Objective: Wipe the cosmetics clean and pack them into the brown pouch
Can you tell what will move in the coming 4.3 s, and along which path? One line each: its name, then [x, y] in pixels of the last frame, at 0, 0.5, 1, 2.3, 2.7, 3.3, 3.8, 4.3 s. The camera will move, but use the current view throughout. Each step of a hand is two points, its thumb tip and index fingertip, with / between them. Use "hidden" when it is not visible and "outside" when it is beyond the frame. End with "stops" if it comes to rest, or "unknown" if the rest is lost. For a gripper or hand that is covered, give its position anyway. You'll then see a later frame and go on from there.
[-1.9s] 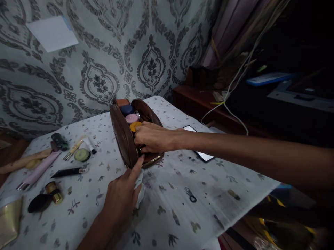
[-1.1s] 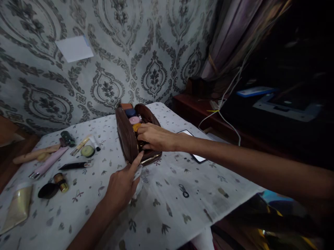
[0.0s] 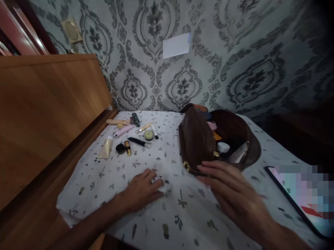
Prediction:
amber bottle with gold cap: [127, 147] [127, 147] [129, 154] [151, 163] [152, 163] [152, 157] [152, 158] [160, 150]
white wipe: [161, 184] [129, 142] [129, 141] [147, 152] [142, 157] [145, 164] [146, 161] [154, 161]
left hand: [159, 193]/[162, 183] [130, 142]/[127, 142] [129, 142]/[130, 139] [148, 151]/[151, 146] [147, 150]/[145, 155] [148, 149]/[155, 151] [148, 152]/[150, 147] [157, 164]/[160, 157]
right hand: [211, 182]/[197, 180] [150, 172]/[144, 171] unknown

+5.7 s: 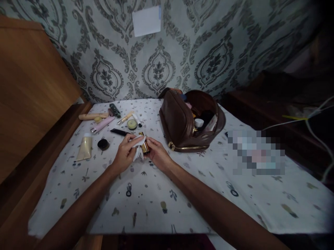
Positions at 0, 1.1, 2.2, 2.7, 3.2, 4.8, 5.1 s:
amber bottle with gold cap: [144, 144] [147, 147] [146, 140] [145, 142] [177, 154] [230, 114] [230, 115]
white wipe: [138, 149] [138, 147] [141, 144] [138, 148] hidden [197, 155] [195, 152]
left hand: [134, 146]/[145, 136] [134, 145]/[144, 136] [146, 148]/[141, 131] [146, 151]/[144, 145] unknown
right hand: [146, 140]/[142, 140] [146, 139]/[145, 141] [144, 142]/[145, 139] [141, 144]/[145, 141] [180, 151]/[183, 146] [225, 120]/[223, 111] [225, 118]/[224, 111]

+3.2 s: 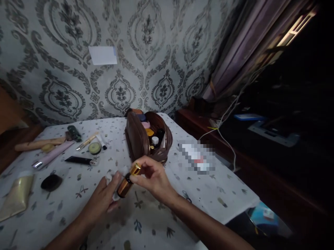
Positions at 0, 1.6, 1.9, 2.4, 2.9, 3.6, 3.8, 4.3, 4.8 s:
amber bottle with gold cap: [128, 181] [169, 134] [169, 135] [163, 142] hidden hidden hidden hidden hidden
white wipe: hidden [153, 172] [151, 170] [149, 165] [148, 170] [147, 174] [147, 176] stops
right hand: [130, 177]/[135, 170] [167, 139]/[164, 132] [167, 138]/[165, 132] [165, 142]/[161, 145] [165, 145]/[161, 147] [155, 147]/[158, 147] [153, 145]/[157, 144] [151, 153]/[149, 147] [154, 149]/[153, 148]

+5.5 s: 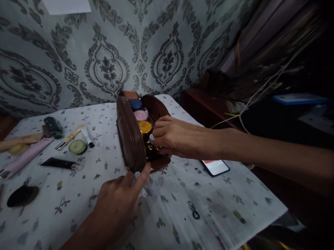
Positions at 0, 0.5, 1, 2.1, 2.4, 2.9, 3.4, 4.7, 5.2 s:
green jar with dark lid: [78, 147] [78, 147] [78, 147] [78, 147] [77, 147] [72, 149] [70, 192] [73, 199] [77, 185]
white wipe: [141, 187] [140, 189] hidden [63, 166] [62, 171] [60, 180] [58, 191] [59, 216] [70, 202]
left hand: [128, 189]/[149, 165] [126, 193]/[148, 166] [129, 192]/[148, 165] [60, 171]/[69, 158] [73, 143]/[73, 139] [78, 152]/[76, 145] [77, 202]/[73, 175] [75, 198]/[73, 193] [75, 206]/[77, 202]
right hand: [157, 149]/[163, 152] [157, 151]/[164, 153] [154, 151]/[154, 150] [153, 145]/[145, 147] [149, 173]/[135, 170] [71, 189]/[77, 176] [67, 201]/[78, 174] [76, 204]/[77, 177] [74, 194]/[82, 180]

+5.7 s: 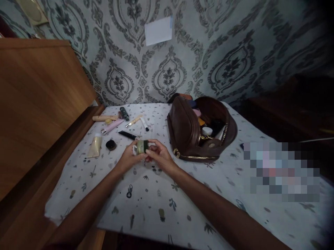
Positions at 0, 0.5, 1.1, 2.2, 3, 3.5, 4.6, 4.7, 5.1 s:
green jar with dark lid: [142, 147] [146, 145] [149, 146] [150, 144] [148, 146] [166, 141] [216, 119] [207, 122] [196, 130]
white wipe: [135, 149] [137, 147] [134, 146] [144, 152] [137, 148] [150, 157] [197, 139] stops
left hand: [149, 154]/[146, 145] [144, 152]/[140, 142] [140, 145]/[137, 140] [135, 160]/[154, 147] [137, 152]/[145, 141] [147, 151]/[158, 146] [191, 131]/[208, 126] stops
right hand: [146, 150]/[145, 143] [144, 151]/[148, 140] [145, 150]/[152, 144] [147, 151]/[152, 144] [144, 154]/[150, 143] [155, 149]/[162, 133] [212, 125]/[212, 121] [205, 127]/[205, 123] [195, 134]/[200, 131]

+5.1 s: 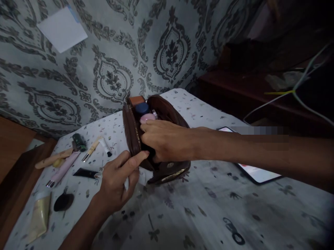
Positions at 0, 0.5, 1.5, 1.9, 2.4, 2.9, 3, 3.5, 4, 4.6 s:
left hand: [134, 165]/[150, 152] [135, 164]/[150, 152] [141, 178]/[158, 165] [141, 190]/[160, 174] [142, 195]/[160, 180] [103, 209]/[114, 198] [90, 208]/[100, 198] [1, 193]/[24, 190] [69, 149]/[66, 146] [71, 148]/[67, 145]
right hand: [151, 153]/[151, 152] [151, 152]/[154, 150] [151, 151]/[157, 155] [170, 171]/[165, 173] [170, 173]/[167, 174] [150, 213]/[131, 217] [134, 233]/[121, 241] [86, 235]/[99, 238] [100, 235]/[110, 240] [107, 229]/[111, 235]

